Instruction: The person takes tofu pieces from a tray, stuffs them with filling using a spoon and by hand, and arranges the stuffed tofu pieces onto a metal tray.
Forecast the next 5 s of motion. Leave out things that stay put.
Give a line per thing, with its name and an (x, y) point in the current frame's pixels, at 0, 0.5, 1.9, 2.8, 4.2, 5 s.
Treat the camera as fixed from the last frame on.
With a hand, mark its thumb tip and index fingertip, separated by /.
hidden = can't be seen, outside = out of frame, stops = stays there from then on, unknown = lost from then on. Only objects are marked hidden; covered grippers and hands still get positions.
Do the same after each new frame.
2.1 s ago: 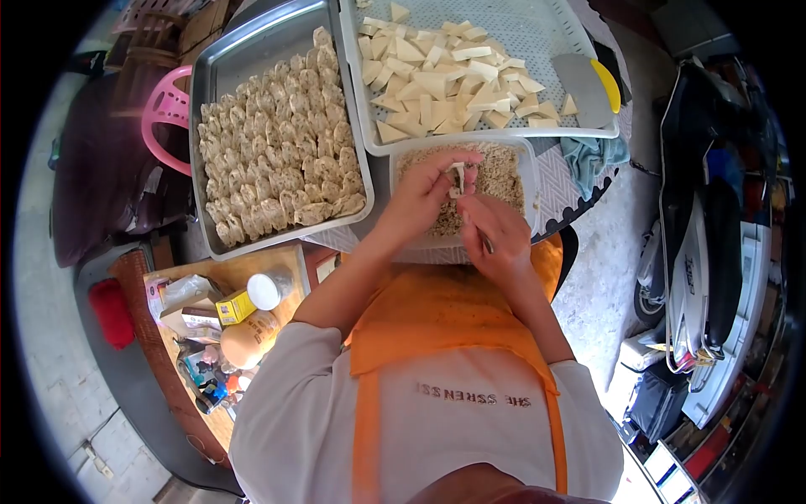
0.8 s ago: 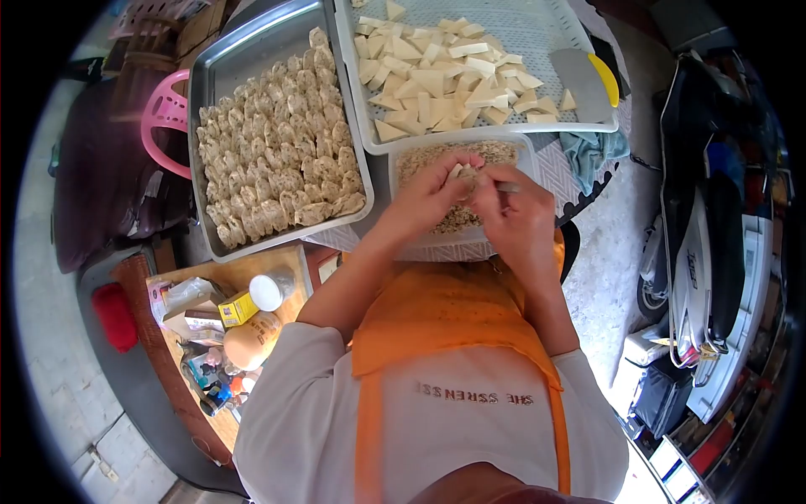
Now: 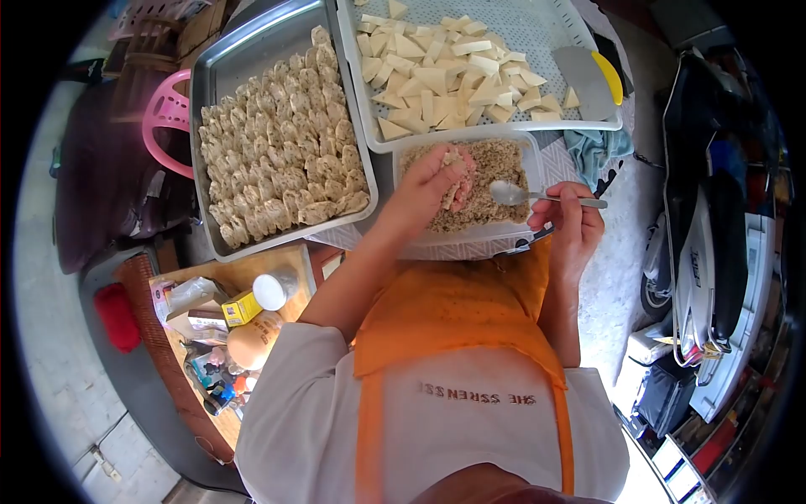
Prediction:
metal spoon: (542, 197) (492, 187) (507, 181) stops
triangular tofu piece: (453, 176) (448, 179) (448, 171) (453, 182) (455, 178) (322, 45)
left hand: (462, 164)/(472, 164) (432, 141)/(467, 157) (449, 153)/(446, 198) (456, 153)/(453, 195) (460, 156)/(454, 199) (419, 126)/(419, 148)
right hand: (570, 190)/(552, 190) (510, 180)/(497, 179) (514, 177)/(510, 182) (524, 178)/(514, 177) (523, 176)/(514, 178) (515, 182)/(510, 185)

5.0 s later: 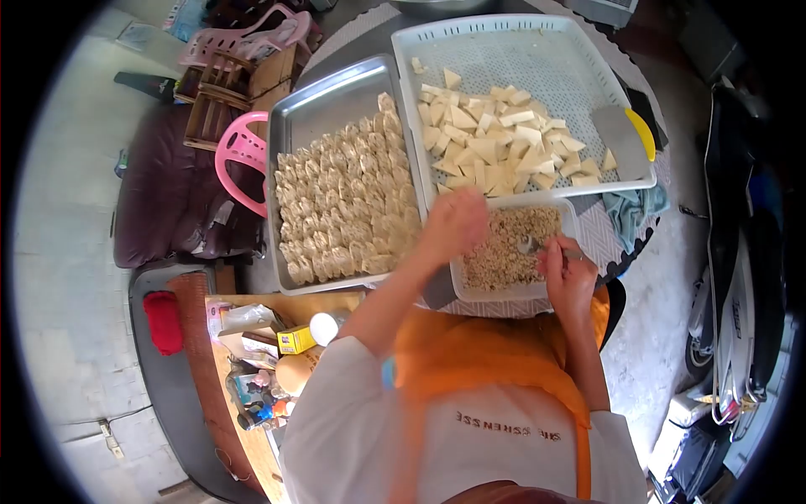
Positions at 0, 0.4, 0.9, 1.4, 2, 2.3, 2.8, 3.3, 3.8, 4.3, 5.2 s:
metal spoon: (547, 248) (544, 250) (544, 250) (543, 250) (547, 252) (561, 246) (529, 269) (557, 229) (557, 239) (530, 234) (567, 243)
triangular tofu piece: (388, 112) (357, 84) (372, 108) hidden hidden hidden hidden hidden hidden hidden hidden
triangular tofu piece: (451, 78) (451, 78) (451, 78) (453, 79) (466, 103) (498, 210) (502, 229) (493, 224) (493, 224) (504, 232) (496, 233)
left hand: (470, 194)/(470, 214) (364, 83)/(364, 80) (372, 97)/(377, 99) (449, 67)/(443, 63) (458, 103)/(463, 84) (503, 212)/(513, 181) (502, 233)/(517, 213) (499, 224)/(511, 211) (498, 228)/(512, 210) (509, 237)/(524, 225) (504, 229)/(513, 228)
right hand: (552, 245)/(549, 248) (550, 247)/(548, 251) (549, 249)/(547, 249) (548, 250)/(547, 253) (551, 248)/(551, 248) (566, 246)/(561, 250) (536, 269)/(530, 266) (563, 233)/(556, 232) (575, 228)/(560, 232) (513, 233)/(517, 230) (590, 240)/(578, 238)

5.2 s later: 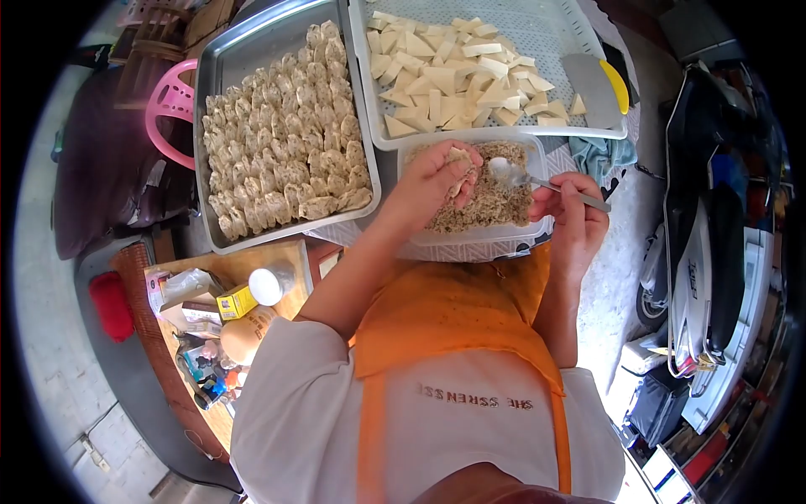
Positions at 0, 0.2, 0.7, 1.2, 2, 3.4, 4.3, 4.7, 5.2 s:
metal spoon: (542, 184) (518, 187) (494, 188) (508, 194) (520, 192) (532, 192) (517, 188) (509, 189) (508, 190)
triangular tofu piece: (457, 169) (454, 168) (451, 171) (452, 165) hidden (446, 190) (455, 194) (473, 184) (460, 194)
left hand: (468, 164)/(477, 164) (453, 144)/(471, 147) (440, 137)/(471, 152) (433, 132)/(469, 150) (461, 165)/(453, 187) (446, 150)/(464, 169) (462, 160)/(470, 190) (469, 169)/(460, 211) (466, 162)/(474, 196)
right hand: (569, 183)/(554, 180) (538, 188)/(524, 182) (510, 190)/(498, 183) (530, 189)/(516, 184) (517, 191)/(510, 190) (548, 186)/(534, 183) (523, 183)/(516, 184) (513, 186)/(507, 187) (514, 187)/(508, 186)

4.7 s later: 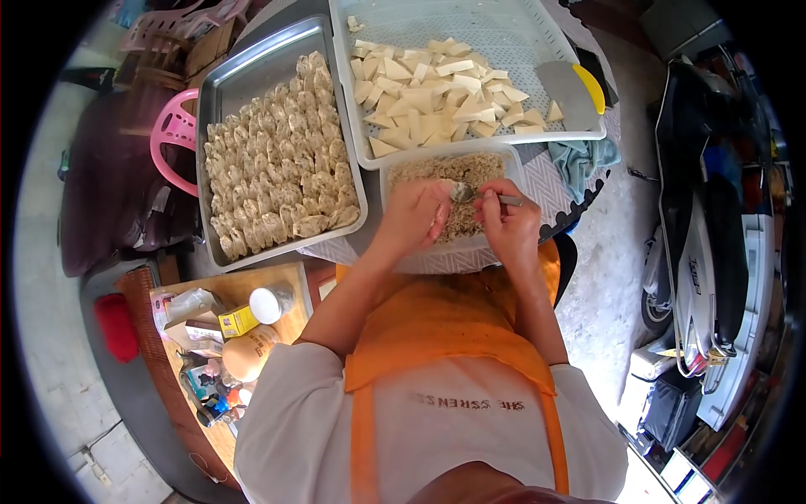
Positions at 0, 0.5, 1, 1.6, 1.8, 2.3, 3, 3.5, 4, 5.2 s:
metal spoon: (485, 195) (484, 196) (483, 197) (482, 196) (482, 196) (507, 213) hidden hidden (491, 196) (489, 196)
triangular tofu piece: (447, 192) (436, 202) (437, 203) (435, 200) (430, 206) (437, 204) (447, 202) (442, 203) (438, 205) (288, 67)
left hand: (442, 178)/(437, 218) (438, 172)/(449, 203) (443, 179)/(451, 206) (437, 174)/(437, 209) (432, 165)/(444, 204) (418, 165)/(432, 182) (449, 177)/(458, 172) (431, 196)/(424, 194) (439, 175)/(459, 187) (289, 64)/(284, 63)
right hand: (489, 192)/(484, 193) (490, 193)/(484, 192) (488, 194)/(485, 194) (489, 194)/(485, 194) (488, 194)/(484, 195) (499, 204)/(491, 211) (515, 191)/(515, 189) (495, 197)/(495, 194) stops

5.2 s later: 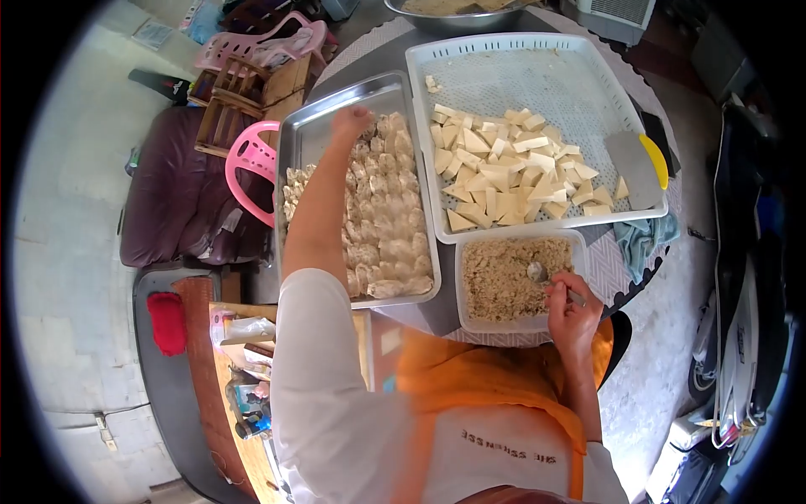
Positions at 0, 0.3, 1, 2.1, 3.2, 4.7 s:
metal spoon: (554, 283) (554, 283) (553, 283) (571, 303) (529, 270) (539, 287)
triangular tofu piece: (445, 110) (445, 110) (452, 114) (507, 268) (495, 261) (498, 276)
left hand: (369, 117)/(364, 116) (371, 125)/(371, 125) (444, 117)/(445, 110) (507, 265)/(520, 234) (503, 258)/(516, 242) (497, 244)/(518, 253)
right hand: (560, 285)/(557, 281) (559, 284)/(556, 280) (559, 284)/(556, 281) (577, 305)/(573, 300) (528, 268)/(522, 268) (552, 283)/(541, 281)

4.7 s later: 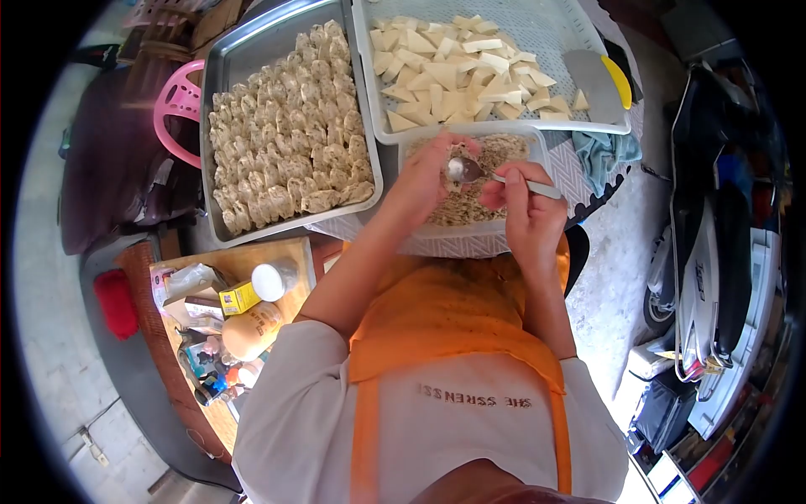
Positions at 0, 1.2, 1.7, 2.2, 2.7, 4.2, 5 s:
metal spoon: (500, 179) (515, 180) (512, 181) (529, 183) (499, 181) (512, 177) (509, 181)
triangular tofu piece: (451, 169) (462, 177) (452, 172) (471, 175) (456, 164) (451, 181) (458, 164)
left hand: (446, 136)/(471, 147) (469, 152)/(478, 173) (455, 146)/(446, 190) (467, 149)/(480, 152) (470, 153)/(476, 151) (454, 140)/(474, 165) (459, 147)/(453, 190)
right hand: (516, 174)/(502, 172) (520, 175)/(510, 177) (522, 175)/(512, 178) (536, 171)/(519, 175) (502, 173)/(496, 189) (523, 168)/(515, 175) (518, 169)/(514, 182)

